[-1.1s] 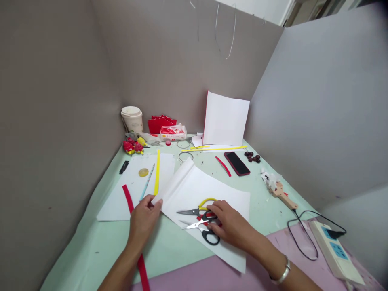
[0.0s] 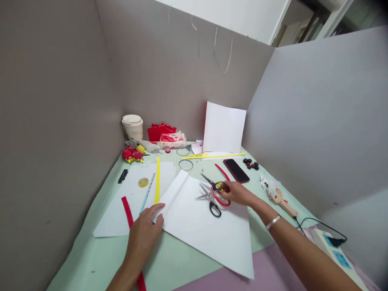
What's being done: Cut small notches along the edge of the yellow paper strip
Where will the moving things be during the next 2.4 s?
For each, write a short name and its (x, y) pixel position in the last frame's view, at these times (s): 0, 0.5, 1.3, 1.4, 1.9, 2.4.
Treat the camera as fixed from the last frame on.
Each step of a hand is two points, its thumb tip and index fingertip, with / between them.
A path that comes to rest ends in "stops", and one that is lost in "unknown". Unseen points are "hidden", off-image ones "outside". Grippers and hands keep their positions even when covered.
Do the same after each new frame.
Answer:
bunch of scissors with black, red and yellow handles: (214, 195) (206, 172) stops
white paper sheet with folded edge: (206, 220) (211, 215) (216, 206) stops
left hand: (159, 215)/(164, 206) (170, 220)/(171, 212) (175, 227)/(178, 216) stops
right hand: (220, 193)/(222, 192) (206, 165)/(207, 161) (159, 202)/(158, 199) (159, 200)/(157, 197) (159, 200)/(156, 194) (160, 199)/(154, 193)

